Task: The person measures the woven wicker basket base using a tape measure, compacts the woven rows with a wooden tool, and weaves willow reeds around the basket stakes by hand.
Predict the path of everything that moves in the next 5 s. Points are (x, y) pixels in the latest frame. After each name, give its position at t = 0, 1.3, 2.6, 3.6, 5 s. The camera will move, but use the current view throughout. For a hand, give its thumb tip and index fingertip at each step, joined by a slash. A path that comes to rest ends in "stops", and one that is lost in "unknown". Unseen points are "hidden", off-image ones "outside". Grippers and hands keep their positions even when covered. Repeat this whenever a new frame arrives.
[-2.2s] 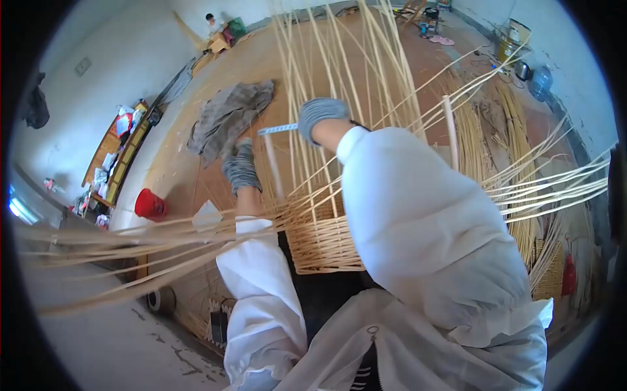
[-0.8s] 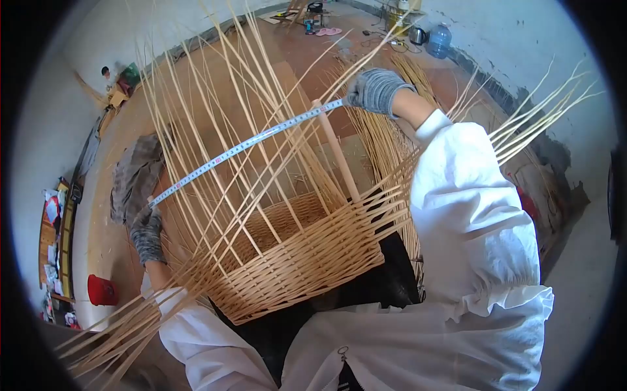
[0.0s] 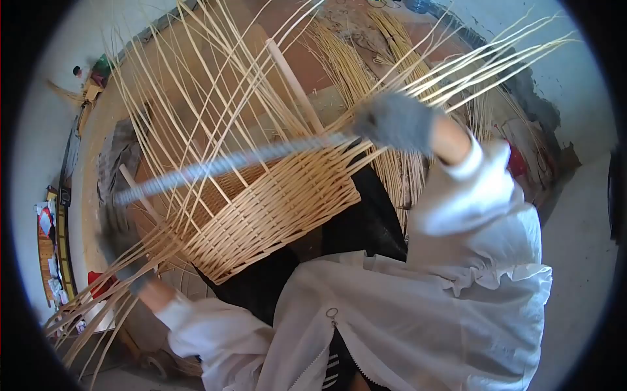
wicker basket: (265, 210) (272, 207) (314, 166) (309, 109) (298, 112)
tape measure: (361, 133) hidden hidden (430, 192) (430, 192)
left hand: (102, 229)/(109, 207) (178, 264)/(176, 254) (164, 58)/(175, 57) unknown
right hand: (355, 132)/(363, 133) (264, 64)/(275, 85) (400, 82)/(404, 73) outside/(397, 0) outside

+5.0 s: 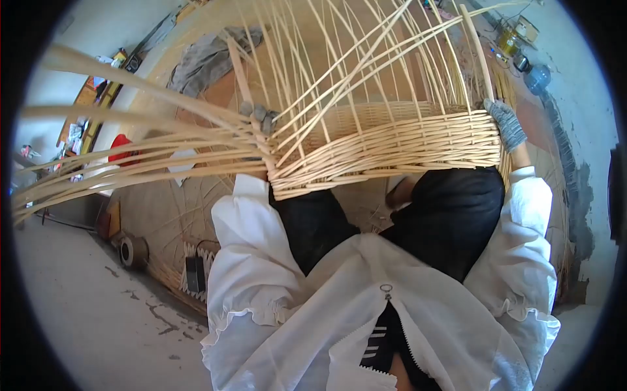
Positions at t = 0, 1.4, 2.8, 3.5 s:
wicker basket: (382, 147) (363, 143) (375, 170) (349, 179)
right hand: (486, 103)/(481, 106) (464, 136)/(459, 134) (519, 194)/(518, 189) (452, 217)/(448, 221)

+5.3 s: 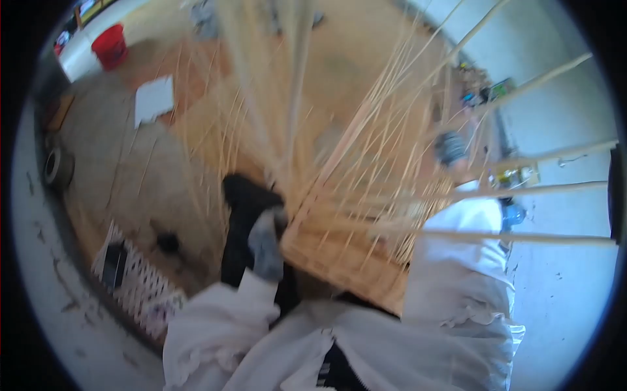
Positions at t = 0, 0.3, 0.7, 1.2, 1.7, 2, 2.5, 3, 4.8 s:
wicker basket: (348, 254) (354, 263) (356, 266) (343, 249) (340, 250) (347, 252) (339, 246) (315, 241) (350, 256)
long willow weaving reed: hidden hidden (412, 239) (439, 235) (432, 230) (430, 280) (471, 266) (458, 271) (426, 255)
left hand: (267, 223)/(282, 213) (261, 259)/(262, 236) (280, 258)/(282, 247) (300, 239)/(290, 227) (312, 242)/(302, 230) (302, 240)/(291, 227) (317, 232)/(312, 206) (314, 230)/(312, 204) (325, 246)/(307, 235)
right hand: (436, 139)/(432, 135) (478, 278)/(476, 273) (403, 319)/(400, 318) (394, 241)/(384, 230) (392, 227)/(390, 217) (388, 276)/(383, 265) (409, 184)/(404, 181) (368, 157)/(371, 155) (416, 331)/(415, 328)

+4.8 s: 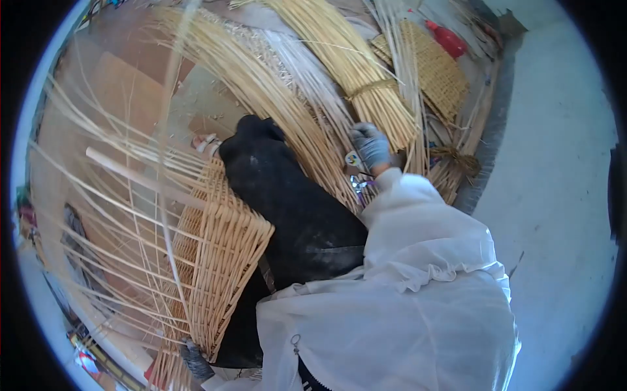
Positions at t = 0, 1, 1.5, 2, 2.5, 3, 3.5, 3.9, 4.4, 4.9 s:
tape measure: (355, 159) (223, 384) (118, 293) (87, 170) (133, 100) (107, 110) (377, 151) hidden hidden hidden
long willow weaving reed: (165, 210) (165, 210) (165, 210) (165, 210) (165, 210) (165, 210) (165, 210) (165, 210) (165, 227) (178, 275)
left hand: (189, 338)/(189, 336) outside/(216, 390) (115, 352)/(115, 344) (107, 332)/(111, 327) (110, 328)/(117, 329) (113, 332)/(117, 329) (209, 379)/(202, 374) (220, 365)/(196, 367) (217, 366)/(198, 368) (192, 339)/(196, 337)
right hand: (356, 132)/(352, 129) (231, 378)/(193, 374) (114, 301)/(115, 296) (87, 188)/(89, 184) (115, 124)/(122, 108) (100, 122)/(96, 119) (371, 169)/(372, 162) (193, 328)/(182, 314) (178, 329)/(181, 331) (139, 327)/(141, 326)

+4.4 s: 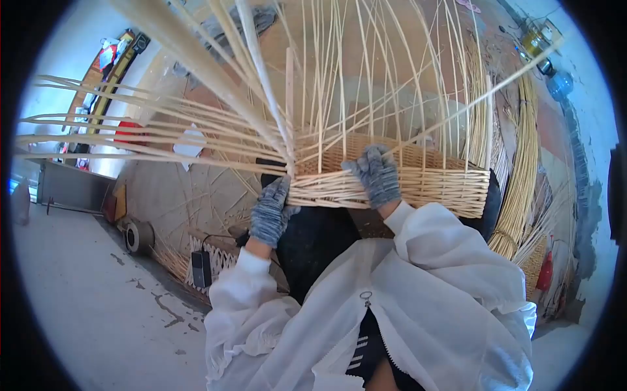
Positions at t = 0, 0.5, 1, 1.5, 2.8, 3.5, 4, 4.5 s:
wicker basket: (392, 178) (382, 177) (380, 178) (384, 180) (377, 181) (390, 178) (383, 178) (386, 181)
long willow weaving reed: (431, 128) (388, 143) (407, 119) (416, 110) (388, 101) (501, 164) (507, 171) (505, 155)
left hand: (299, 203)/(290, 178) (334, 167)/(326, 170) (335, 161)/(319, 172) (346, 156)/(317, 160) (385, 168)/(371, 177) (401, 138)/(403, 135) (418, 164)/(402, 136) (412, 213)/(407, 172)
right hand: (369, 152)/(368, 155) (395, 109)/(394, 111) (399, 117)/(398, 119) (397, 144)/(399, 149) (393, 90)/(387, 74) (472, 167)/(467, 162) (474, 169)/(471, 163) (464, 167)/(461, 168)

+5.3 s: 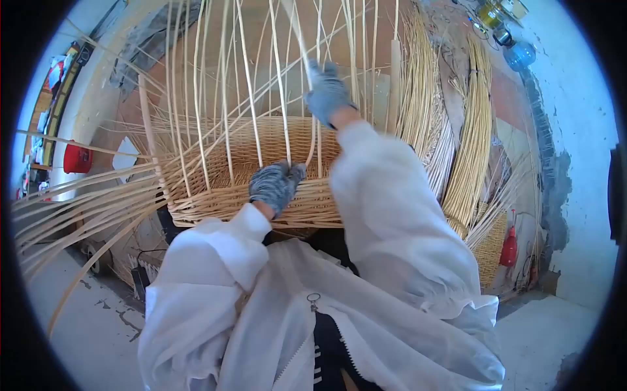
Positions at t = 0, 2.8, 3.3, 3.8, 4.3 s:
wicker basket: (269, 176) (318, 188) (355, 173) (367, 154) (331, 190)
long willow weaving reed: (310, 83) (445, 109) (446, 106) (466, 126) (485, 127)
left hand: (305, 172)/(295, 176) (369, 207)/(379, 141) (397, 163)/(398, 121) (404, 177)/(404, 137) (309, 225)/(319, 171)
right hand: (307, 91)/(313, 68) (387, 121)/(382, 121) (422, 105)/(414, 106) (436, 128)/(429, 137) (436, 125)/(431, 130)

